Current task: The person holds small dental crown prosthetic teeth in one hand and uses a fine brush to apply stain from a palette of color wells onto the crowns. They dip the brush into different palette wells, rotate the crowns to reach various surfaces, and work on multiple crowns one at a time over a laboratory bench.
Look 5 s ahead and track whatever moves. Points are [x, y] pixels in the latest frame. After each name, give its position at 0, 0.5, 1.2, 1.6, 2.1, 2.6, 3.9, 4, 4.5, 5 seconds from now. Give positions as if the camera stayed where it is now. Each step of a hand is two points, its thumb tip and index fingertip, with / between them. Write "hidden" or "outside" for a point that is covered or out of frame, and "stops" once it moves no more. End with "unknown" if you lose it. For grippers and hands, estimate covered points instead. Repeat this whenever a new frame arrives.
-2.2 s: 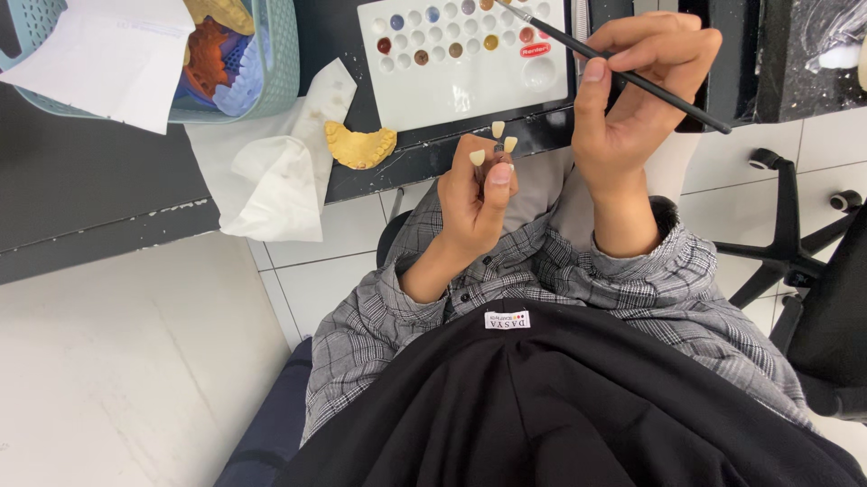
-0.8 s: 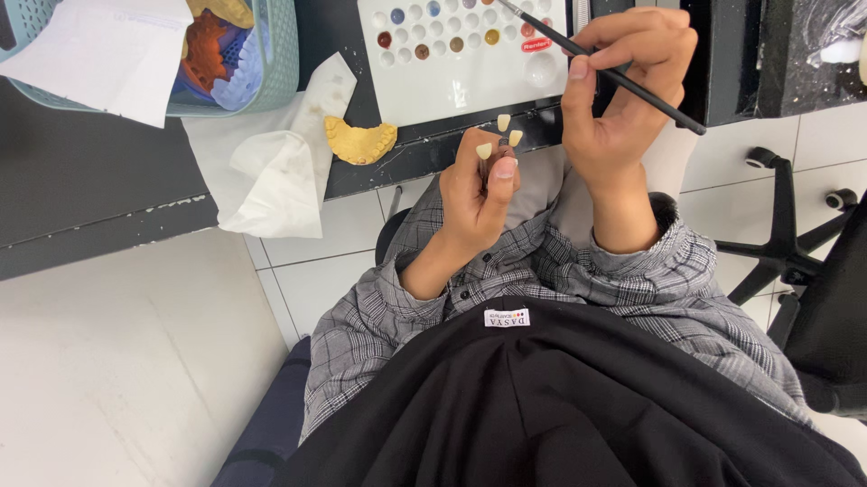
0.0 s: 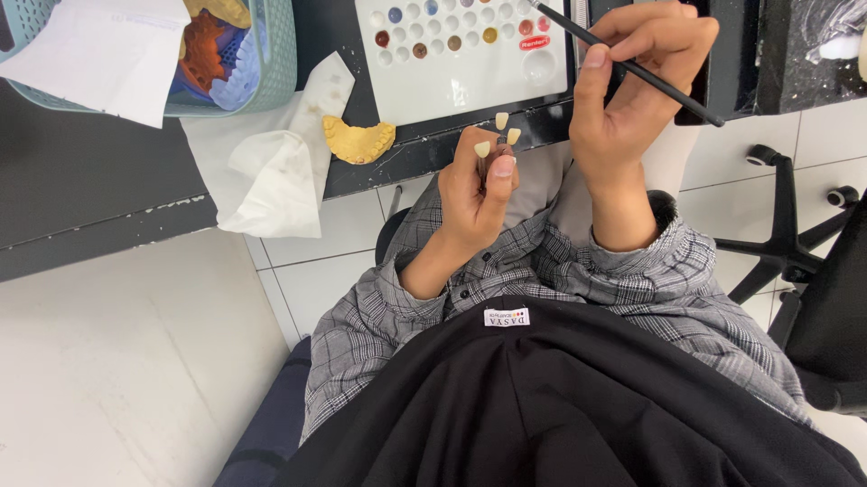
fine black-handled brush: [623, 61] [649, 73] [548, 230] [554, 231] [551, 232] [550, 230] [409, 253] [376, 242] [345, 202] [362, 207]
bunch of dental crowns on metal holders: [496, 143] [493, 139] [496, 134] [496, 133] [497, 134] [496, 133] [502, 126] stops
crumpled white tissue: [270, 164] [270, 164] [270, 164] [270, 164] [270, 164] [270, 164] [270, 164] [270, 164] [250, 165] [253, 168]
left hand: [504, 156]/[501, 159] [501, 153]/[499, 156] [506, 152]/[500, 144] [505, 152]/[502, 145] [506, 150]/[501, 148] [507, 149]/[502, 147] [512, 139]/[495, 146] stops
right hand: [594, 45]/[629, 47] [633, 60]/[670, 60] [543, 238]/[575, 252] [550, 234]/[577, 247] [545, 234]/[572, 247] [546, 231]/[571, 245] [405, 253]/[413, 252] [366, 239]/[370, 231] [295, 195]/[334, 190] [359, 204]/[359, 189]

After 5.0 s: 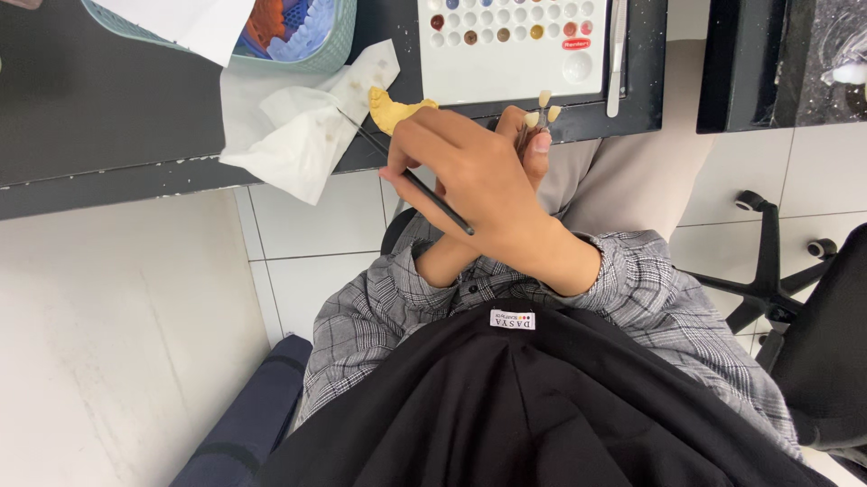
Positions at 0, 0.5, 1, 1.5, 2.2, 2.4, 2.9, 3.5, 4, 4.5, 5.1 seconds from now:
fine black-handled brush: [406, 173] [393, 160] [695, 102] [701, 129] [715, 136] [663, 185] [579, 224] [579, 225] [572, 227] [573, 229] [591, 228]
right hand: [403, 171]/[408, 155] [366, 157]/[383, 144] [677, 94]/[680, 75] [690, 121]/[652, 101] [712, 129]/[682, 107] [648, 169]/[686, 167] [554, 192]/[588, 203] [550, 194]/[582, 207] [547, 193]/[574, 207] [544, 194]/[573, 212] [560, 213]/[591, 213]

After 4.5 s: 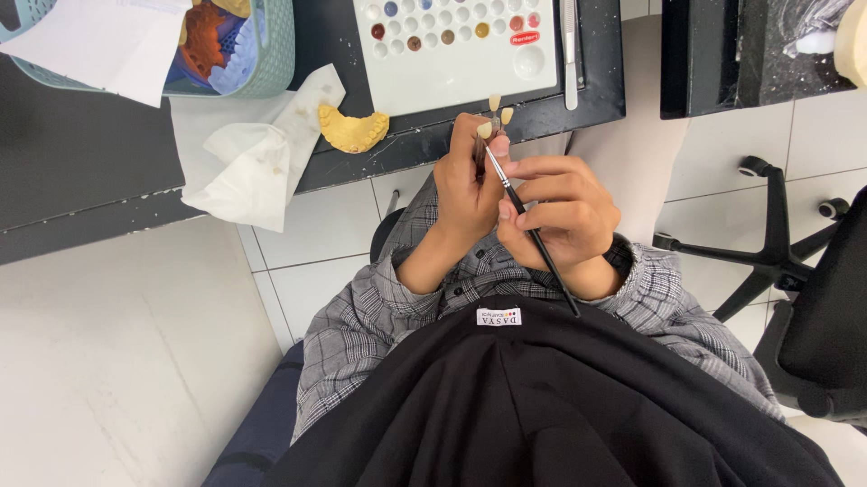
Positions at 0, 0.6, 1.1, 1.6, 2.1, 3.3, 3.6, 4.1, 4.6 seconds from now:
fine black-handled brush: [531, 227] [548, 225] [569, 188] [572, 182] [576, 183] [598, 214] [603, 251] [607, 253] [607, 233]
bunch of dental crowns on metal holders: [493, 124] [493, 127] [496, 125] [494, 126] [494, 127] [507, 157] [508, 158] stops
left hand: [500, 136]/[494, 135] [502, 140]/[496, 139] [504, 142]/[495, 135] [505, 142]/[493, 137] [506, 143]/[492, 134] [518, 171]/[507, 167] [520, 170]/[507, 168] [520, 169]/[509, 166] [525, 174]/[512, 172]
right hand: [500, 193]/[528, 210] [517, 212]/[545, 209] [524, 184]/[559, 173] [528, 177]/[561, 166] [526, 174]/[561, 163] [544, 218]/[582, 211] [545, 245]/[581, 240] [546, 242]/[585, 242] [536, 221]/[570, 216]

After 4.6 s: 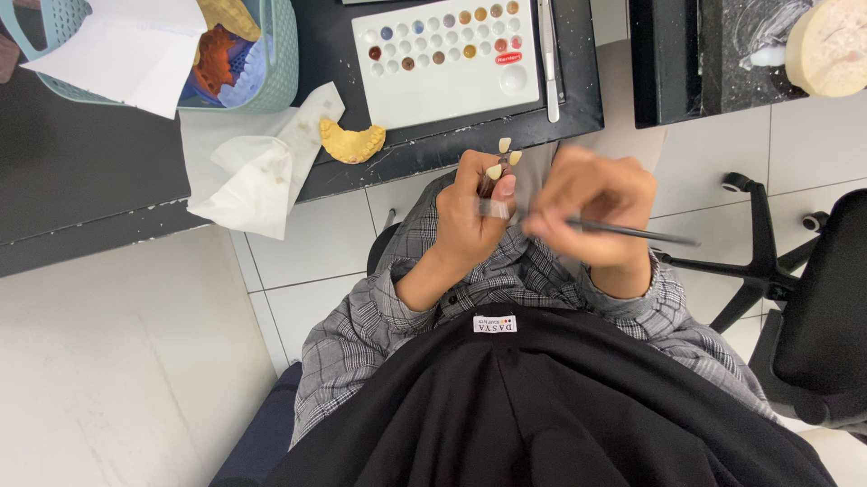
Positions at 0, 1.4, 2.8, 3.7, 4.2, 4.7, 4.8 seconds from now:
fine black-handled brush: [587, 225] [559, 265] [563, 273] [564, 276] [560, 275] [586, 256] [599, 210]
bunch of dental crowns on metal holders: [501, 166] [491, 186] [494, 193] [494, 195] [493, 195] [479, 182] [470, 174]
left hand: [511, 177]/[499, 176] [505, 192]/[487, 182] [508, 201]/[489, 188] [508, 201]/[491, 190] [507, 200]/[489, 188] [493, 190]/[482, 188] [482, 187]/[474, 184]
right hand: [523, 216]/[553, 210] [516, 231]/[550, 236] [517, 237]/[552, 247] [518, 240]/[553, 246] [514, 238]/[546, 244] [547, 215]/[580, 217] [554, 161]/[590, 163]

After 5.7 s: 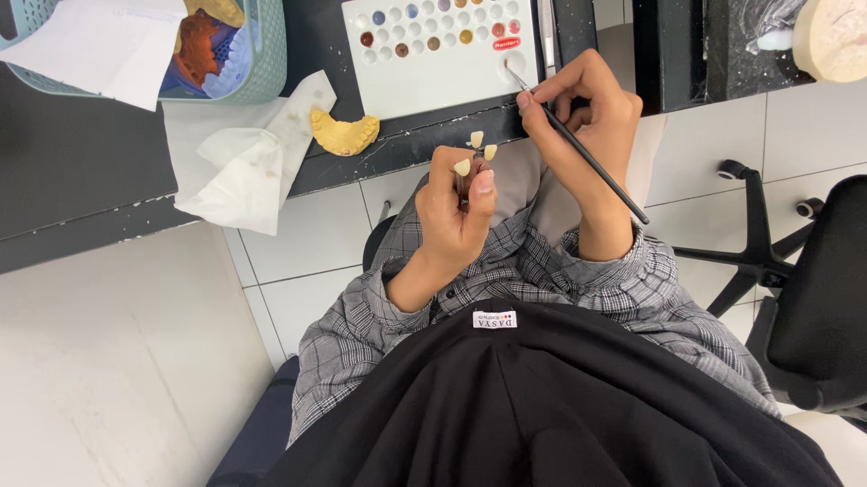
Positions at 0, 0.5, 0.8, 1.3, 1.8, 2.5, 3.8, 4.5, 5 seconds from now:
fine black-handled brush: [576, 143] [575, 200] [546, 239] [542, 239] [545, 235] [564, 247] [565, 265] [553, 262] [550, 264]
right hand: [524, 93]/[549, 97] [534, 169]/[572, 167] [506, 209]/[536, 204] [500, 207]/[532, 206] [505, 204]/[535, 206] [528, 214]/[554, 214] [523, 232]/[557, 235] [506, 225]/[538, 231] [510, 229]/[540, 236]

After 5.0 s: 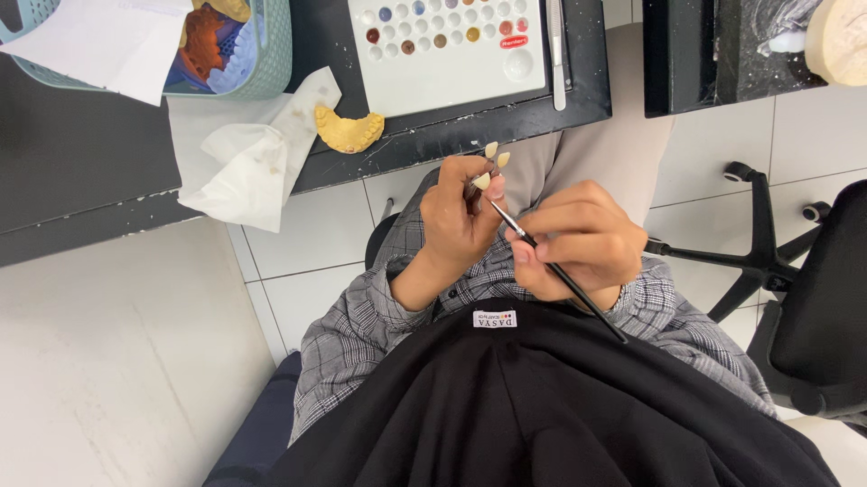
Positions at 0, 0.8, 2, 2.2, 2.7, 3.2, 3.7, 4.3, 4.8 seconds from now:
fine black-handled brush: [555, 268] [557, 263] [577, 246] [592, 244] [594, 234] [594, 250] [600, 246] [589, 248] [595, 240]
bunch of dental crowns on metal holders: [489, 170] [491, 171] [506, 173] stops
left hand: [501, 175]/[485, 171] [504, 180]/[487, 172] [515, 185]/[501, 174] stops
right hand: [515, 231]/[546, 240] [516, 226]/[551, 234] [514, 223]/[552, 228] [526, 224]/[563, 224] [521, 223]/[561, 222] [516, 227]/[557, 227] stops

